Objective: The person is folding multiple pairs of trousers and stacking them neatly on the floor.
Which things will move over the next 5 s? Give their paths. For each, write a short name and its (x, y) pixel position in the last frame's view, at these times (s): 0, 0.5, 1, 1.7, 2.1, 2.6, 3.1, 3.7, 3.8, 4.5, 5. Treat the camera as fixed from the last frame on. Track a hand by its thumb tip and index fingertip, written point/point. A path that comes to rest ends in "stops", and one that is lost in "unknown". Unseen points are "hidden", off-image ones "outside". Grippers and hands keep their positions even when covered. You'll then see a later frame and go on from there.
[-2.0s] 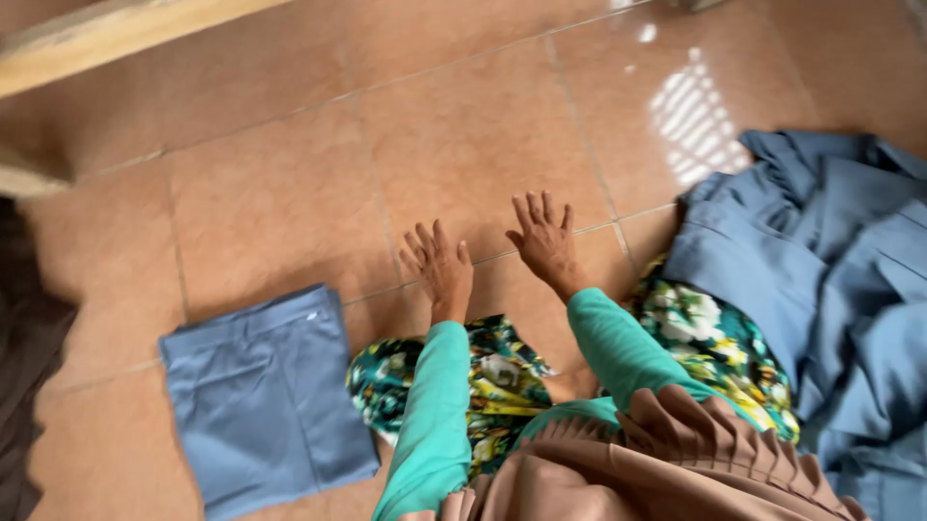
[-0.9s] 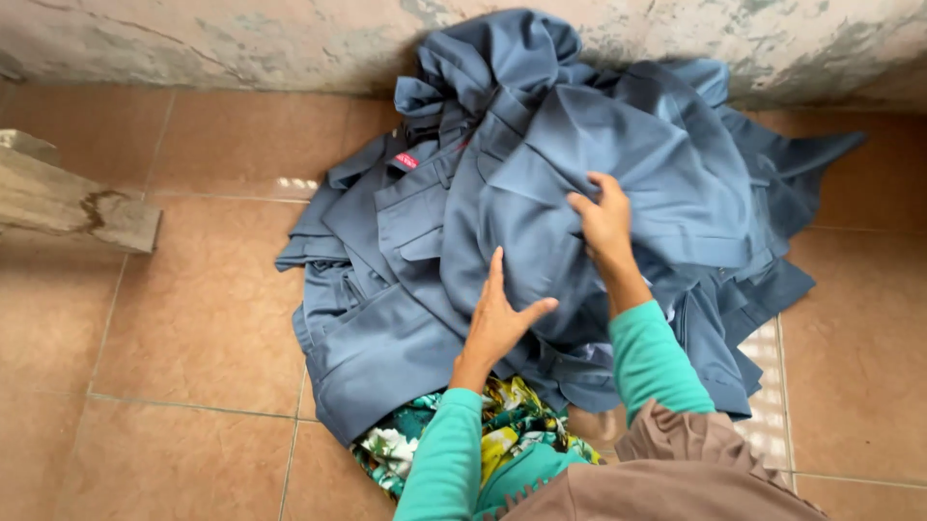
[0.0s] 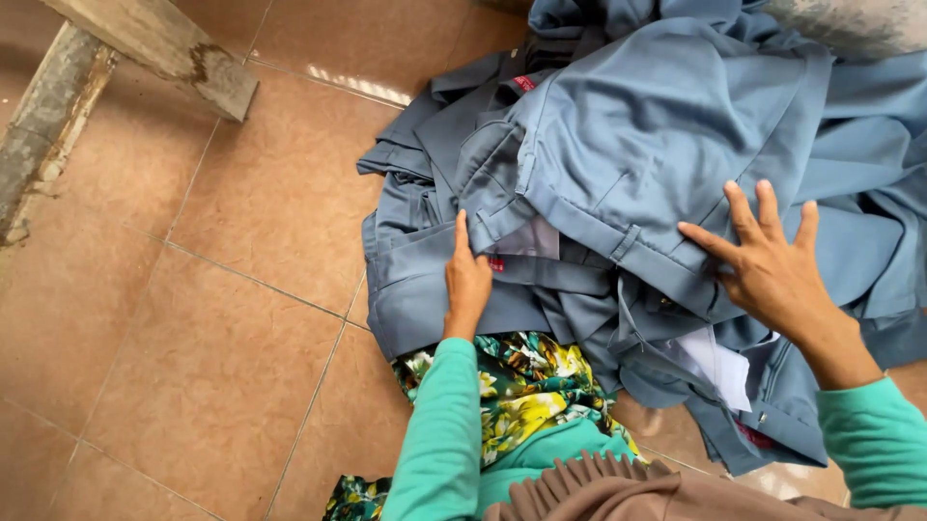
blue-grey trousers: (652, 159) (564, 186) (578, 167) (506, 157) (466, 215) (491, 223) (472, 231) (254, 219) (222, 229) (251, 365) (190, 454)
left hand: (476, 261)/(459, 210) (379, 291)/(379, 265) (425, 223)/(397, 201) (332, 206)/(338, 212) (277, 267)/(261, 278) (306, 247)/(331, 258) (247, 274)/(276, 263) (88, 296)/(141, 271) (63, 311)/(116, 282) outside (236, 454)/(275, 427)
right hand: (726, 273)/(686, 225) (528, 64)/(532, 41) (480, 103)/(475, 82) (395, 102)/(415, 117) (354, 275)/(357, 268) (448, 263)/(445, 264) (515, 283)/(539, 253) (425, 107)/(437, 103) (415, 116)/(422, 110) (338, 378)/(337, 379) (273, 458)/(258, 462)

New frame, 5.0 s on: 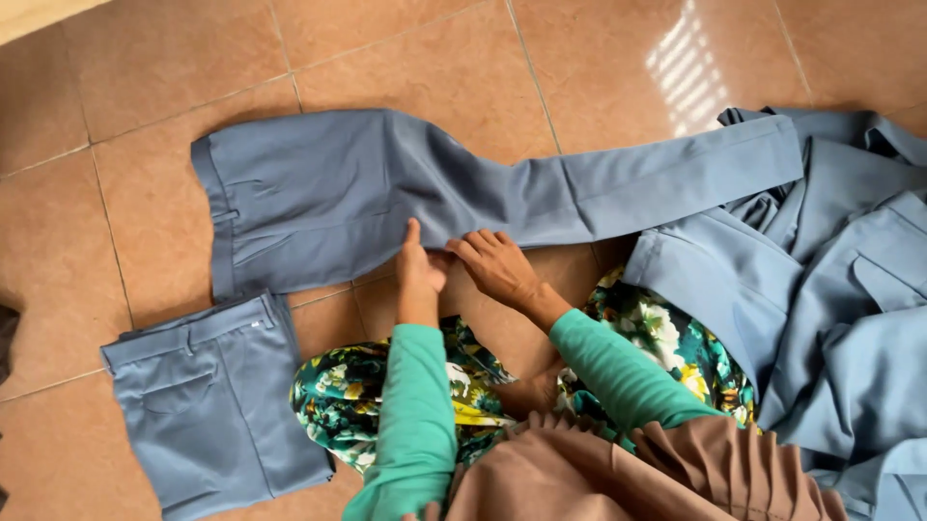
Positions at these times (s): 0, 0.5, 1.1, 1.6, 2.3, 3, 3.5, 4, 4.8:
blue-grey trousers: (478, 195) (416, 210) (404, 224) (404, 225) (418, 217) (430, 214) (451, 195) (436, 211) (425, 191)
left hand: (409, 213)/(434, 221) (250, 181)/(286, 179) (217, 301)/(251, 291) (398, 264)/(355, 255) (446, 259)/(412, 240) (431, 168)/(430, 162) (420, 150)/(414, 151) (443, 206)/(433, 183) (522, 237)/(525, 224)
right hand: (466, 252)/(455, 243) (602, 164)/(598, 153) (545, 261)/(534, 244) (561, 212)/(588, 192) (616, 175)/(621, 165) (612, 193)/(624, 182) (627, 188)/(629, 184) (604, 205)/(625, 202) (545, 153)/(563, 94)

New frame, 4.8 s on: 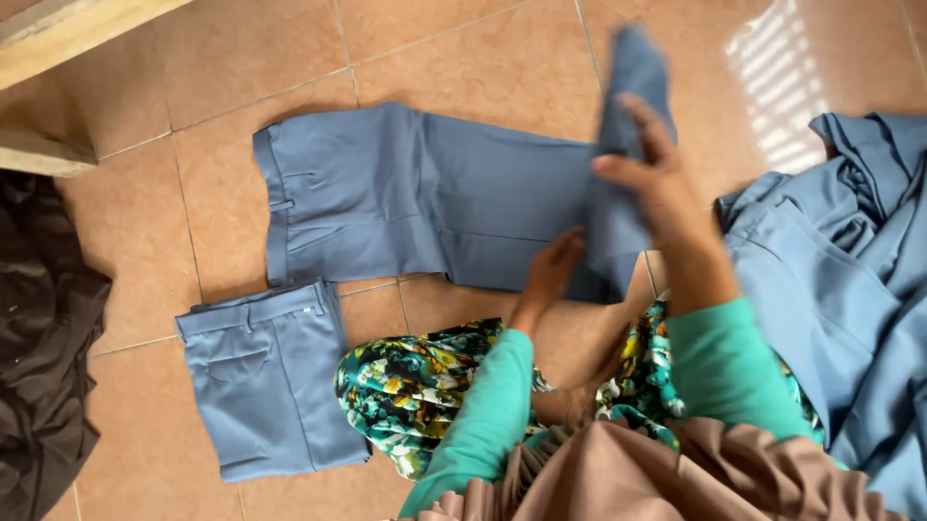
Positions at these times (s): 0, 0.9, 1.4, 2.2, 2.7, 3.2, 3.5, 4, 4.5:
blue-grey trousers: (471, 195) (449, 206) (559, 215) (529, 213) (523, 219) (524, 230) (435, 266) (516, 247) (522, 256)
left hand: (570, 245)/(574, 230) (431, 258)/(421, 225) (562, 317)/(574, 269) (441, 240)/(425, 232) (422, 268)/(403, 262) (448, 296)/(448, 293) (404, 291)/(397, 266) (522, 323)/(532, 358) (511, 321)/(490, 310)
right hand: (599, 167)/(625, 102) (597, 235)/(611, 236) (664, 170)/(687, 169) (561, 275)/(560, 238) (572, 284)/(575, 245) (553, 336)/(557, 274) (533, 337)/(510, 303) (550, 305)/(562, 307) (596, 249)/(595, 260)

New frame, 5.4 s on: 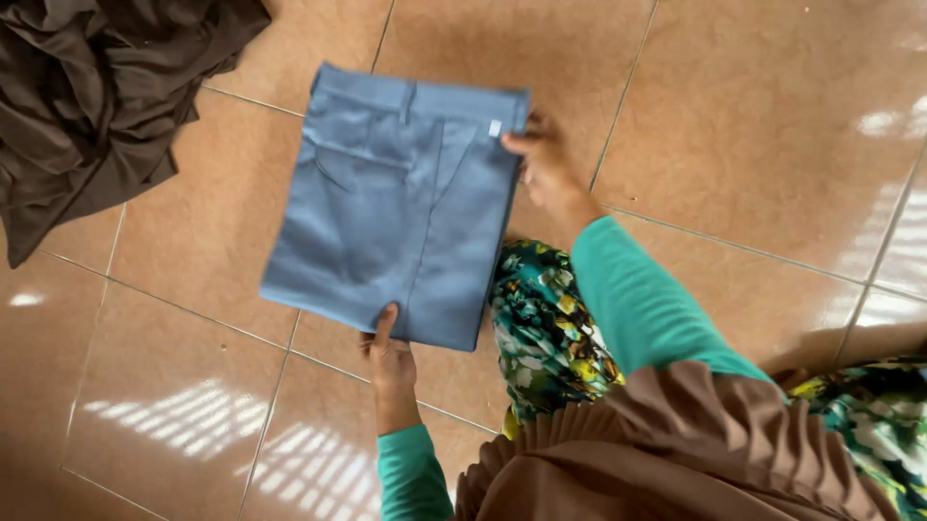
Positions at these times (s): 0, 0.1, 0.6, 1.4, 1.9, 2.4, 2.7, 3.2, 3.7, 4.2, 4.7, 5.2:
blue-grey trousers: (398, 207) (406, 223) (426, 199) stops
left hand: (393, 306)/(374, 292) (399, 310)/(376, 303) (412, 263)/(374, 250) (617, 203)/(599, 167) (787, 279)/(785, 238) outside outside outside outside outside outside outside
right hand: (501, 138)/(513, 116) (492, 164)/(507, 147) (495, 175)/(509, 131) (659, 209)/(691, 169) (839, 297)/(892, 277) outside outside outside outside outside outside outside

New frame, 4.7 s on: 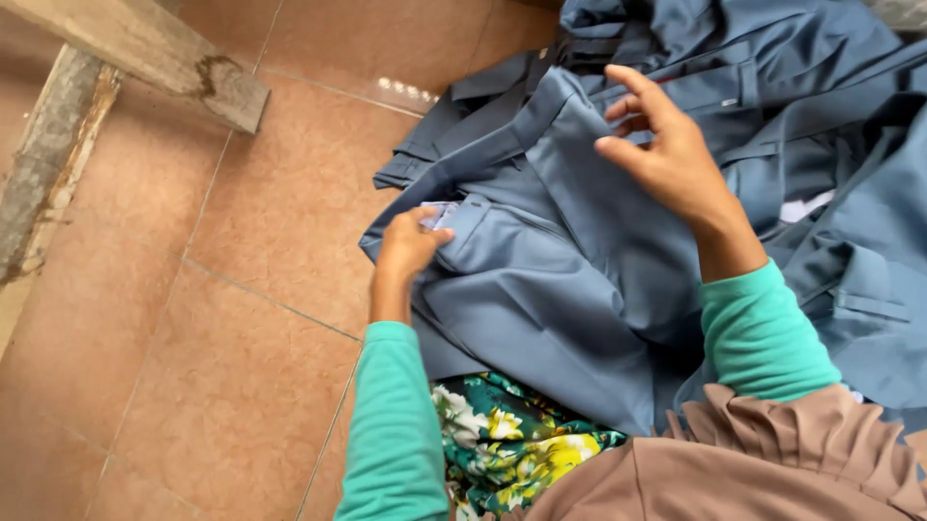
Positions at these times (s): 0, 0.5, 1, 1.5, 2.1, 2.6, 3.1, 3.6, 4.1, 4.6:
blue-grey trousers: (558, 253) (519, 270) (544, 292) (545, 294) (392, 251) (355, 313) (349, 377) (335, 403) (249, 429) (276, 439)
left hand: (452, 234)/(444, 221) (309, 233)/(321, 245) (272, 285)/(280, 292) (335, 306)/(348, 311) (140, 324)/(177, 320) (183, 501)/(225, 479) outside (300, 443)/(350, 420) (147, 519)/(171, 497) outside
right hand: (609, 146)/(609, 81) (451, 177)/(422, 173) (311, 356)/(326, 334) (399, 361)/(397, 350) (460, 227)/(466, 223) (374, 299)/(375, 293) (351, 416)/(354, 419) (324, 457)/(326, 457) (359, 333)/(349, 334) (379, 407)/(371, 410)

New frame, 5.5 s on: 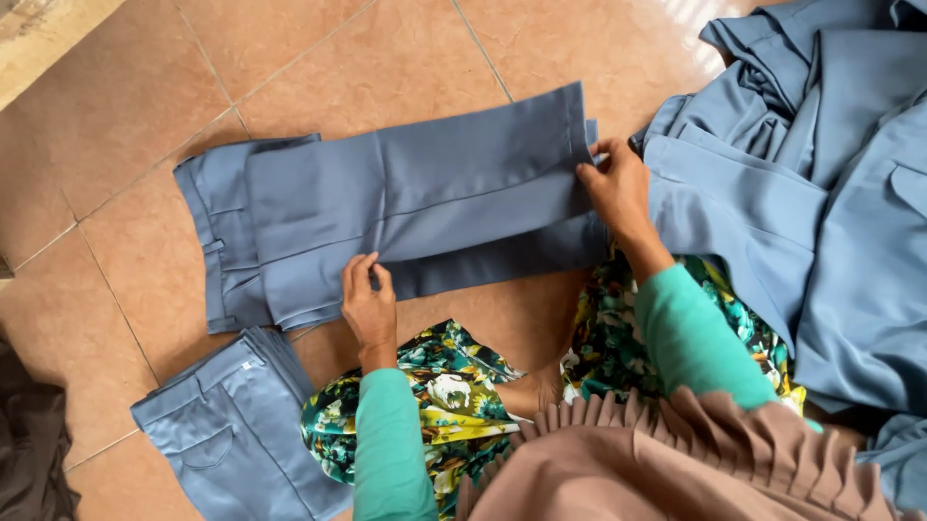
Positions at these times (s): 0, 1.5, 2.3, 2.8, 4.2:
blue-grey trousers: (398, 217) (481, 184) (398, 199) (399, 195) (445, 197)
left hand: (376, 267)/(379, 257) (558, 218)/(547, 184) (399, 230)/(385, 217) (414, 251)/(404, 226) (412, 279)/(377, 284)
right hand: (580, 170)/(588, 155) (669, 53)/outside (544, 155)/(551, 122) (566, 151)/(571, 138) (512, 292)/(508, 227)

